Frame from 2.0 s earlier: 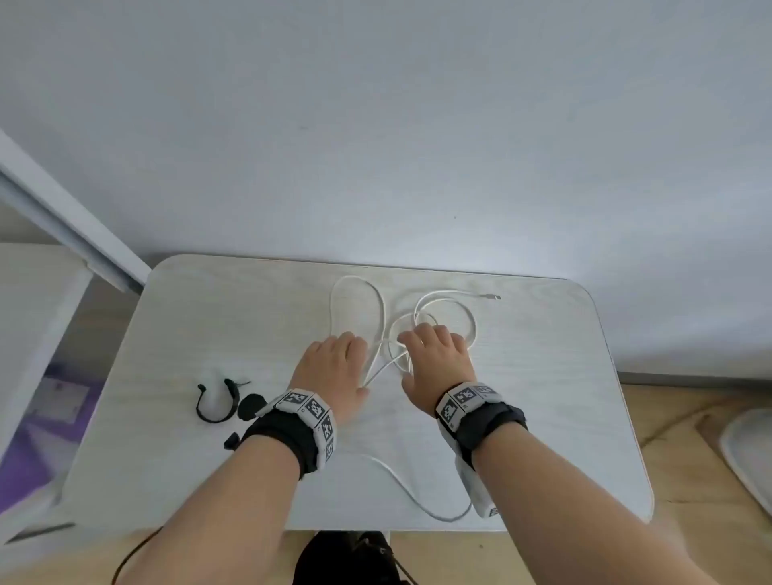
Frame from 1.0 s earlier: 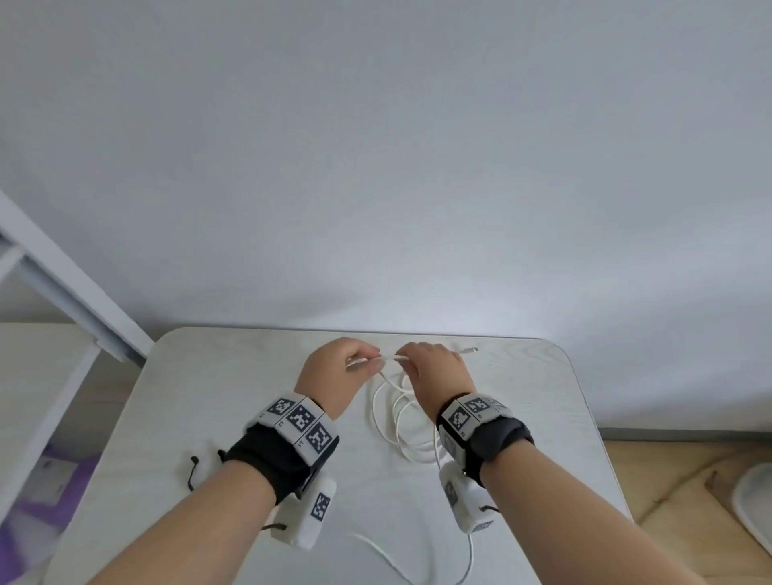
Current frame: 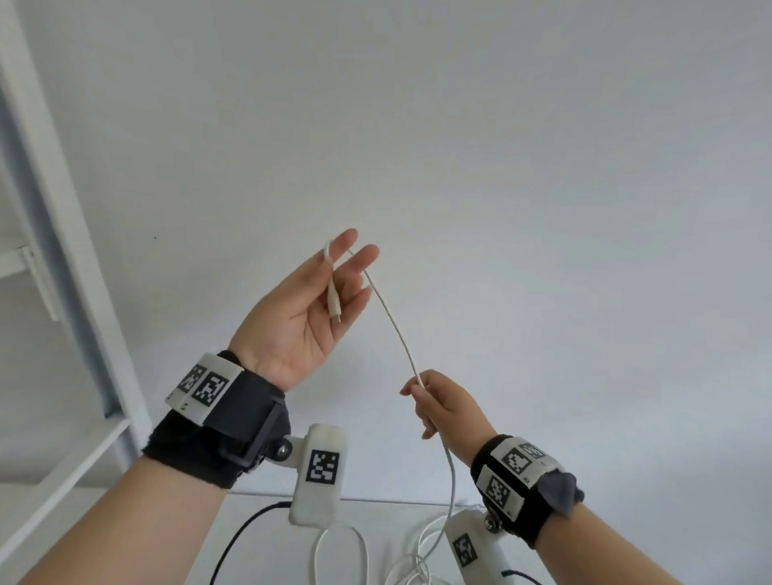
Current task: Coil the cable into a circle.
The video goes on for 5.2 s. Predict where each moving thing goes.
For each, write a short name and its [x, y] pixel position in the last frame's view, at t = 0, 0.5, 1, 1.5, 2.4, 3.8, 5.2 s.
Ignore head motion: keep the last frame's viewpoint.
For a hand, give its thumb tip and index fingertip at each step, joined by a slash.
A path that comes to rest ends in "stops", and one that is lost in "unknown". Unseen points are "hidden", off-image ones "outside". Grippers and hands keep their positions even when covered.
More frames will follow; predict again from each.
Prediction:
white cable: [405, 350] [384, 377] [383, 349] [371, 389] [372, 318] [340, 349] [317, 319]
left hand: [331, 260]/[357, 235] [318, 259]/[339, 272] [277, 233]/[311, 231] [306, 242]/[336, 238] [342, 303]/[358, 324] [345, 332]/[357, 357] [312, 281]/[332, 292]
right hand: [414, 391]/[405, 398] [418, 403]/[413, 409] [430, 412]/[411, 411] [424, 413]/[420, 418] [392, 299]/[396, 306] [374, 345]/[373, 366] [376, 420]/[366, 430]

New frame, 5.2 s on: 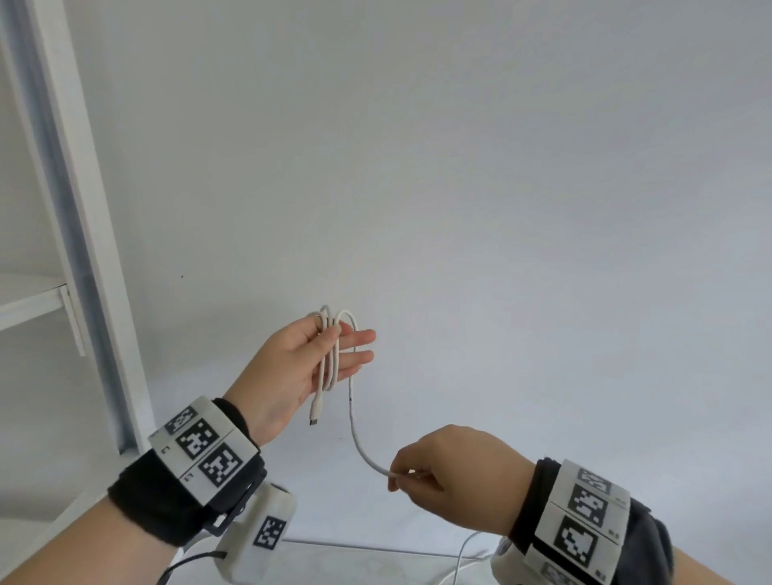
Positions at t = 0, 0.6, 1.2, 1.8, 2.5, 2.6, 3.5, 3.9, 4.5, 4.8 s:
white cable: [338, 362] [357, 397] [363, 390] [297, 364] [320, 425] [333, 435] [358, 448] [294, 384] [337, 406] [353, 415]
left hand: [335, 325]/[355, 337] [368, 367]/[379, 391] [330, 356]/[339, 379] [250, 326]/[255, 335] [335, 385]/[343, 393] [351, 407]/[356, 415] [346, 409]/[357, 429] [264, 343]/[274, 358] [326, 384]/[343, 388] [361, 420]/[366, 435]
right hand: [397, 471]/[386, 481] [381, 359]/[384, 369] [404, 375]/[417, 397] [429, 475]/[420, 489] [386, 479]/[383, 489] [381, 461]/[376, 470] [397, 399]/[402, 418] [440, 438]/[434, 461] [386, 482]/[391, 517] [355, 480]/[366, 515]

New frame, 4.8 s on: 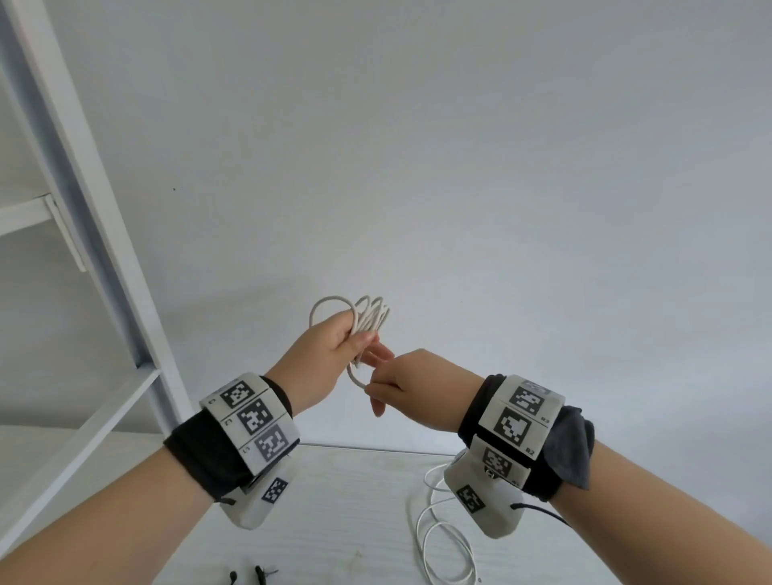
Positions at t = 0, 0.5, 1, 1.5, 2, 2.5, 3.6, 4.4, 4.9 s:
white cable: [362, 323] [360, 342] [350, 376] [361, 334] [283, 296] [317, 313] [372, 376] [327, 332] [365, 364]
left hand: [370, 327]/[375, 342] [362, 344]/[347, 363] [351, 331]/[351, 367] [333, 288]/[345, 310] [247, 257]/[263, 262] [334, 310]/[324, 328] [354, 324]/[365, 351] [334, 308]/[342, 324] [375, 358]/[373, 379]
right hand: [366, 380]/[377, 411] [389, 360]/[414, 368] [448, 311]/[451, 330] [398, 350]/[402, 378] [402, 401]/[397, 406] [381, 340]/[369, 347] [397, 344]/[409, 373] [384, 410]/[381, 400] [383, 360]/[389, 363]

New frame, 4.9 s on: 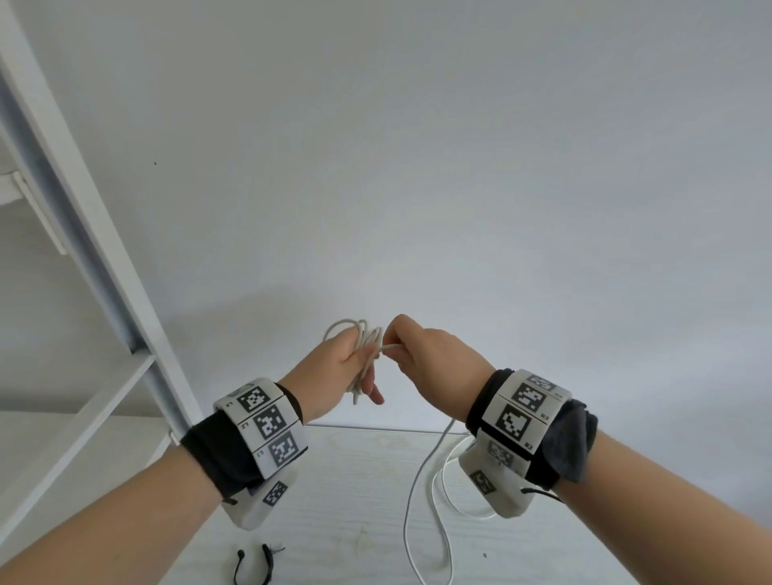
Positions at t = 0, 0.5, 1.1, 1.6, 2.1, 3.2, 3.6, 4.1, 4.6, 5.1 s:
white cable: [364, 347] [383, 378] [314, 282] [326, 304] [366, 349] [338, 305] [359, 314] [371, 318] [358, 315] [362, 308]
left hand: [374, 341]/[373, 362] [370, 319]/[384, 357] [262, 239]/[289, 259] [320, 274]/[332, 292] [378, 328]/[370, 355] [298, 248]/[323, 281] [349, 281]/[363, 295] [390, 331]/[373, 345] [374, 307]/[373, 328] [388, 325]/[372, 334]
right hand: [383, 343]/[390, 345] [390, 330]/[422, 328] [438, 396]/[440, 418] [408, 395]/[409, 394] [394, 330]/[395, 334] [457, 353]/[448, 369] [411, 382]/[402, 391] [383, 374]/[380, 382] [388, 379]/[383, 391] [359, 376]/[381, 380]

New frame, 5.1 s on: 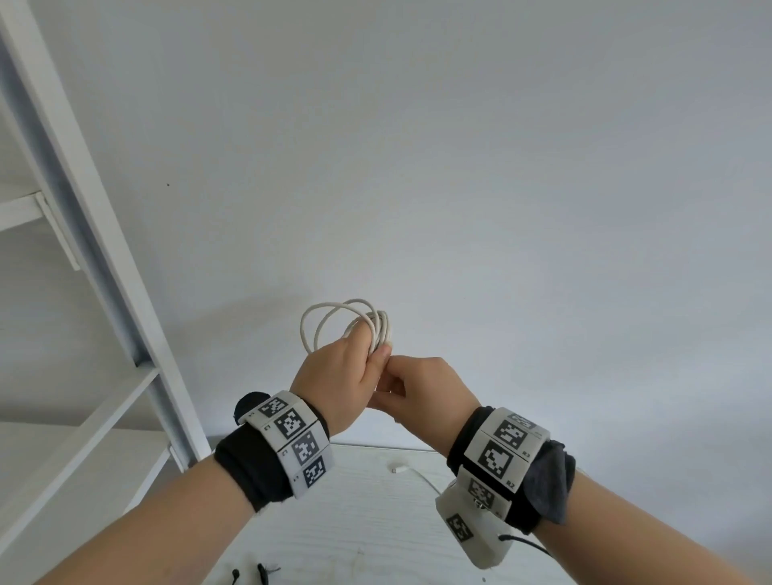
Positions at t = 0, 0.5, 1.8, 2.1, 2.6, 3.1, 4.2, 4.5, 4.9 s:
white cable: [362, 326] [353, 363] [329, 305] [348, 324] [381, 371] [394, 407] [311, 323] [349, 350] [387, 400]
left hand: [386, 342]/[371, 351] [375, 354]/[354, 378] [314, 270]/[333, 279] [362, 307]/[367, 319] [389, 336]/[391, 364] [392, 340]/[394, 376] [325, 299]/[332, 324] [378, 339]/[372, 370] [397, 359]/[400, 400]
right hand: [358, 393]/[379, 396] [424, 358]/[421, 370] [421, 396]/[413, 402] [393, 371]/[382, 374] [393, 334]/[408, 329] [419, 329]/[447, 332] [381, 412]/[386, 415] [369, 378]/[369, 384] [384, 354]/[383, 363]

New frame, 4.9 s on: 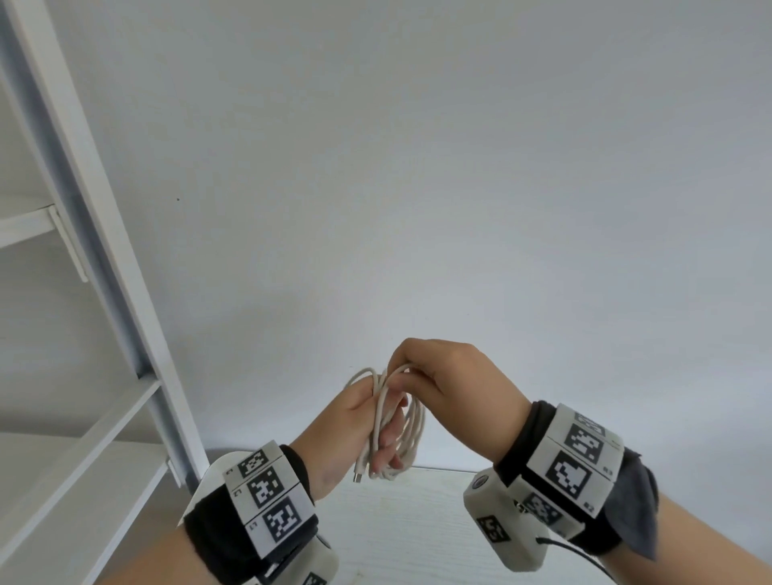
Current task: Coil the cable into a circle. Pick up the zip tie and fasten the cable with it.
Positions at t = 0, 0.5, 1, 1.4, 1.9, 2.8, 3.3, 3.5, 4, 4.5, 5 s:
white cable: [392, 420] [409, 442] [404, 447] [398, 448] [382, 441] [366, 426] [282, 489] [234, 520] outside outside outside
black zip tie: outside outside outside outside outside outside outside outside outside outside [250, 577]
left hand: [402, 378]/[405, 419] [396, 376]/[413, 418] [408, 379]/[405, 419] [400, 374]/[397, 414] [417, 369]/[394, 407] [361, 376]/[379, 376] [274, 443]/[286, 440] [223, 476]/[234, 470] [180, 536]/[191, 529] [171, 548]/[184, 540] [171, 557]/[184, 548]
right hand: [390, 373]/[389, 381] [403, 365]/[396, 378] [405, 370]/[400, 380] [418, 378]/[387, 371] [403, 402]/[389, 384] [373, 389]/[382, 407] [337, 430]/[337, 422] [316, 518]/[310, 508] outside/[253, 583] [262, 577]/[266, 573] [285, 576]/[283, 577]

